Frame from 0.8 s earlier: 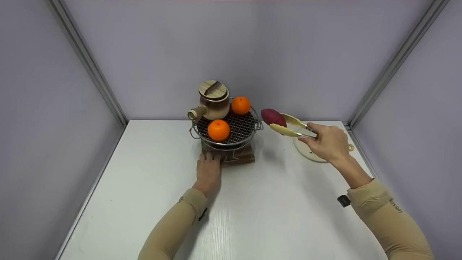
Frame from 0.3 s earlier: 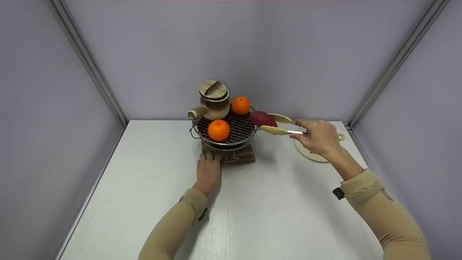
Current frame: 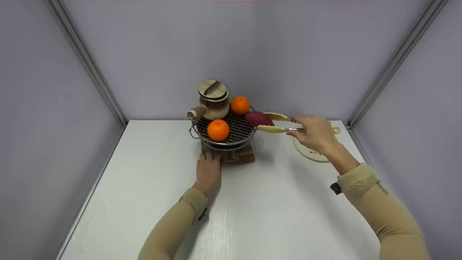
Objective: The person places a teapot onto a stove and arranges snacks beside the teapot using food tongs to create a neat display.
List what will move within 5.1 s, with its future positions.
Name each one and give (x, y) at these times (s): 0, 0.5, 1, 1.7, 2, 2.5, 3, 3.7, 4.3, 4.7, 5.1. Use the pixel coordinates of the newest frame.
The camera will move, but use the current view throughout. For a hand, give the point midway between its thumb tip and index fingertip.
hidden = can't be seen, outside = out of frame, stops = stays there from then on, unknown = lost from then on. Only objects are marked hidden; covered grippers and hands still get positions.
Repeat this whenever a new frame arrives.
purple sweet potato: (259, 120) (251, 120) (245, 121) stops
yellow-tipped metal food tongs: (289, 125) (280, 122) (272, 122) (269, 122) (268, 122) (268, 123) (268, 123) (271, 123) (278, 121) (284, 121) (290, 122)
right hand: (288, 127) (279, 124) (273, 125) (269, 125) (267, 125) (267, 127) (269, 130) (269, 128) (276, 124) (282, 123) (287, 124)

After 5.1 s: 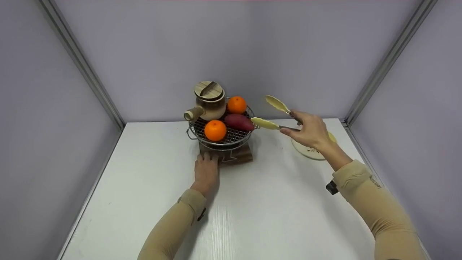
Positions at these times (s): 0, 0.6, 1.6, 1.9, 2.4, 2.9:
yellow-tipped metal food tongs: (287, 121) (294, 126) (293, 140) (290, 145) (286, 151) (285, 157)
right hand: (283, 123) (292, 128) (292, 140) (288, 144) (284, 153) (283, 161)

